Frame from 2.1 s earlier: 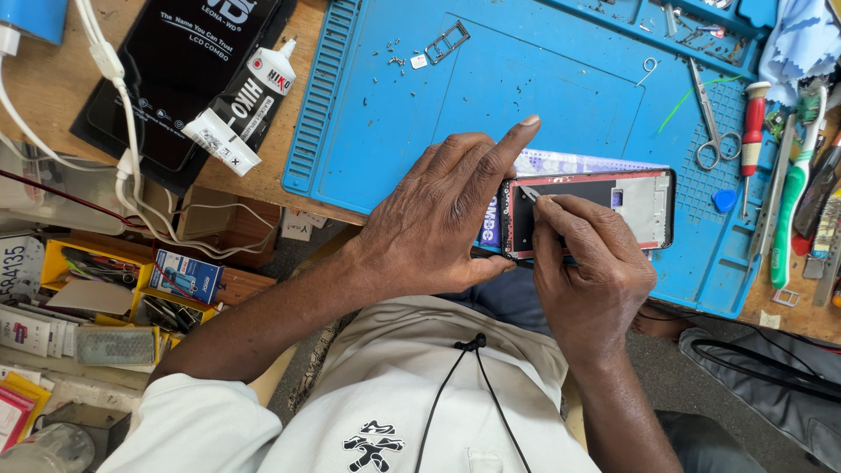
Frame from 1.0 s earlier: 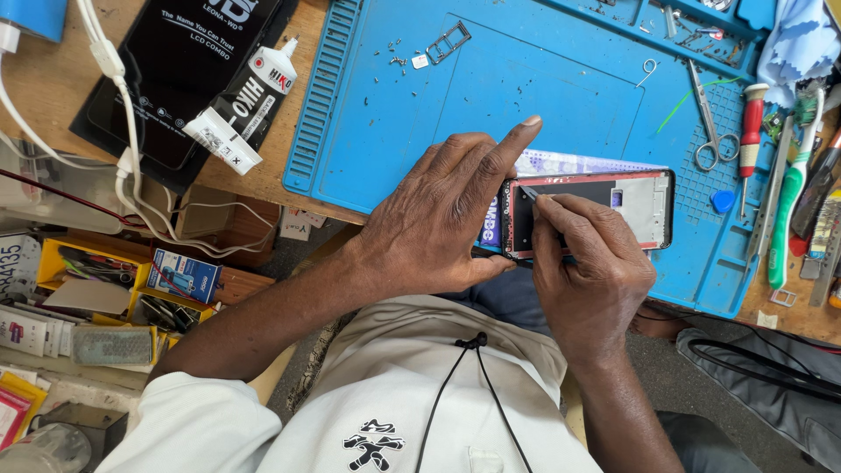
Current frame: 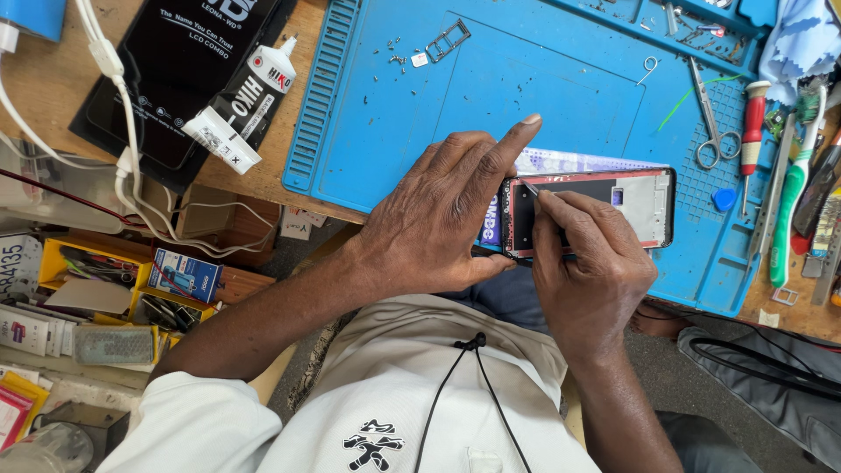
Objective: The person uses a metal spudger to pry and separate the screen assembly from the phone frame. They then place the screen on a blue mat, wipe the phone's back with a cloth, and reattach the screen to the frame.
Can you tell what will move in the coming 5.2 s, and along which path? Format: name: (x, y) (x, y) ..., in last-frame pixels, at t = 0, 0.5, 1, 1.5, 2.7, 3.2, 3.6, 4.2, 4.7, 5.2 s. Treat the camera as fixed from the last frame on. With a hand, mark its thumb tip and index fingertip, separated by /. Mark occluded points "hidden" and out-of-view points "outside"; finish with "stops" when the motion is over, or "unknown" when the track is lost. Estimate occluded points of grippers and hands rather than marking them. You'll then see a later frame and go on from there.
phone frame with red adhesive: (589, 210) (588, 210) (587, 211) (586, 211) (588, 210) (585, 209) (576, 210) (611, 210) (613, 205) (598, 191)
small metal scalpel blade: (532, 189) (530, 190) (530, 189) (529, 188) (542, 141) (539, 136) (562, 151) (680, 239) stops
long metal tweezers: (774, 187) (774, 187) (774, 187) (774, 187) (774, 187) (774, 187) (774, 187) (774, 187) (774, 187) (820, 243)
left hand: (509, 274)/(524, 123) (509, 274)/(524, 124) (507, 271)/(524, 123) (508, 269)/(524, 121) (508, 272)/(522, 119) (506, 272)/(518, 124) (503, 274)/(510, 125) (520, 271)/(541, 131) (529, 273)/(546, 124) (522, 267)/(518, 111)
right hand: (542, 211)/(546, 194) (540, 211)/(543, 197) (541, 211)/(545, 195) (539, 212)/(543, 195) (526, 192)/(532, 151) (526, 190)/(530, 140) (549, 204)/(565, 172) (782, 242)/(796, 226) (760, 248)/(795, 208) (741, 244)/(791, 228)

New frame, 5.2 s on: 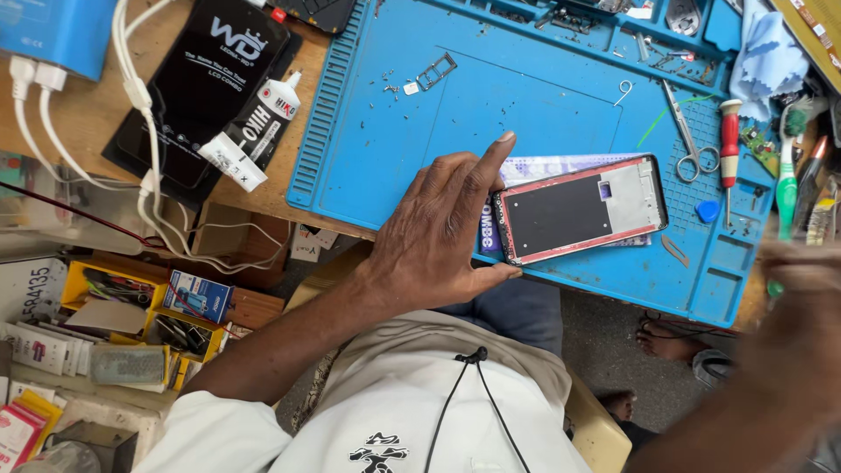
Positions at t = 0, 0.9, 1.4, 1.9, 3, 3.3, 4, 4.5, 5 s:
phone frame with red adhesive: (580, 209) (577, 207) (576, 206) (577, 207) (579, 208) (577, 205) (559, 212) (574, 214) (577, 213)
long metal tweezers: (799, 252) (574, 282) (574, 280) (567, 281) (602, 280) (667, 277) (568, 163) (763, 221) outside
red adhesive liner strip: (573, 176) (573, 176) (573, 176) (573, 176) (574, 175) (590, 172) (780, 165) outside outside
left hand: (516, 283)/(498, 139) (518, 282)/(495, 139) (514, 282)/(496, 137) (517, 281)/(499, 138) (515, 280)/(498, 137) (513, 280)/(497, 134) (510, 279)/(491, 136) (505, 274)/(499, 137) (507, 274)/(531, 156)
right hand: (727, 256)/(773, 240) (528, 244)/(543, 236) (534, 239)/(543, 235) (526, 245)/(541, 240) (569, 231)/(579, 232) (624, 220)/(635, 218) (552, 171)/(562, 169) outside outside

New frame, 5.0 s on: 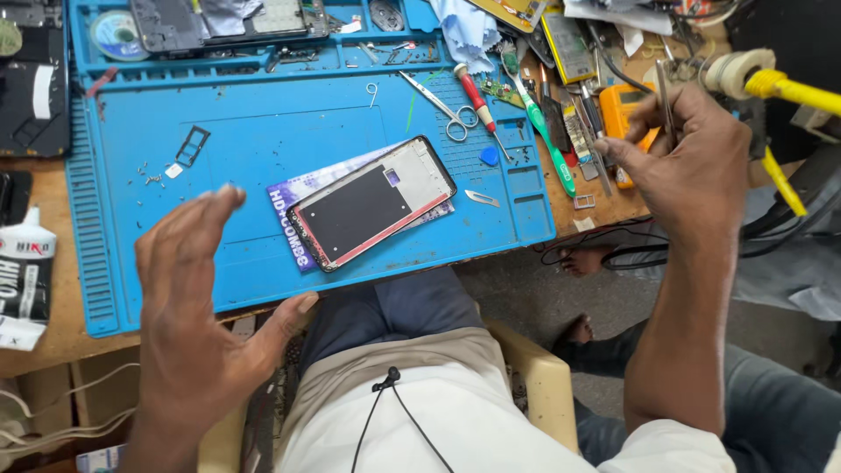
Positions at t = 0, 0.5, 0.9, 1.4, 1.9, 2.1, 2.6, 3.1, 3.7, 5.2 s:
phone frame with red adhesive: (373, 202) (373, 202) (373, 202) (373, 202) (373, 202) (373, 202) (362, 211) (361, 202) (353, 202) (314, 210)
small metal scalpel blade: (482, 198) (482, 198) (482, 198) (482, 198) (482, 198) (482, 198) (482, 198) (475, 194) (510, 193) (277, 200)
long metal tweezers: (664, 105) (616, 137) (638, 229) (620, 276) (553, 186) (543, 176) (553, 147) (542, 122) stops
red adhesive liner strip: (567, 85) (563, 129) (534, 233) hidden hidden hidden hidden hidden hidden hidden
left hand: (310, 295)/(229, 192) (392, 319)/(394, 279) (466, 304)/(463, 225) (337, 361)/(346, 320) (282, 363)/(228, 312) (318, 311)/(166, 215) (322, 286)/(224, 171) (314, 277)/(215, 166) (308, 277)/(204, 164) (284, 284)/(142, 168)
right hand: (608, 146)/(633, 124) (594, 162)/(589, 132) (581, 235)/(566, 195) (664, 230)/(602, 235) (543, 200)/(542, 200) (527, 192)/(536, 185) (534, 172)/(540, 152) (493, 195)/(493, 189) (488, 193)/(493, 181) (300, 189)/(292, 180)

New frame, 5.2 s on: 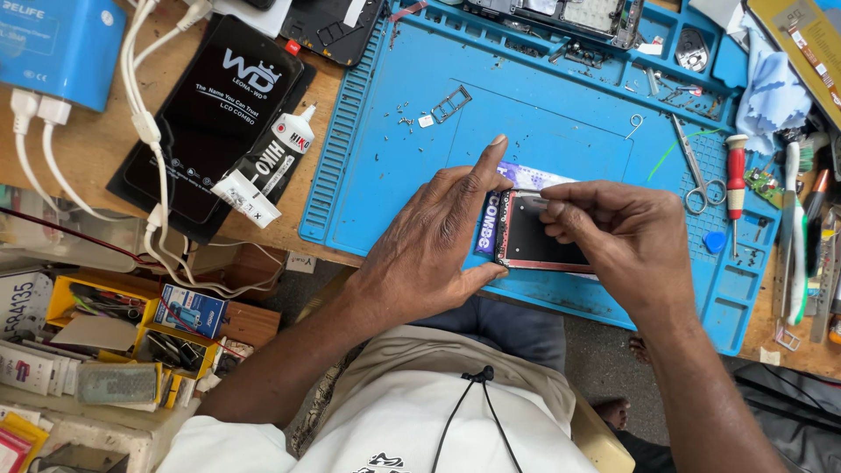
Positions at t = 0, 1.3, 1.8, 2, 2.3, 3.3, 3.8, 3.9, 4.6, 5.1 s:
small metal scalpel blade: (534, 204) (534, 193) (534, 192) (532, 192) (535, 194) (533, 193) (533, 192) (533, 193) (525, 254) (516, 263)
right hand: (559, 206)/(550, 191) (555, 200)/(547, 189) (555, 199)/(548, 188) (554, 198)/(545, 188) (557, 199)/(547, 190) (553, 199)/(545, 189) (553, 199)/(548, 188) (554, 200)/(548, 190) (552, 259)/(543, 247) (541, 269)/(533, 256)

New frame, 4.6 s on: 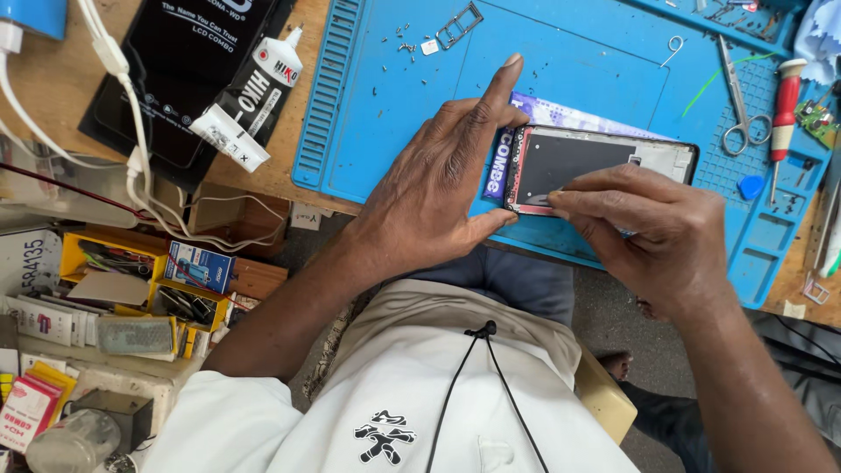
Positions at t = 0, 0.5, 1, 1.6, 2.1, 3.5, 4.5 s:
right hand: (567, 209)/(558, 196) (554, 220)/(545, 206) (553, 219)/(542, 206) (552, 220)/(544, 205) (550, 213)/(546, 203) stops

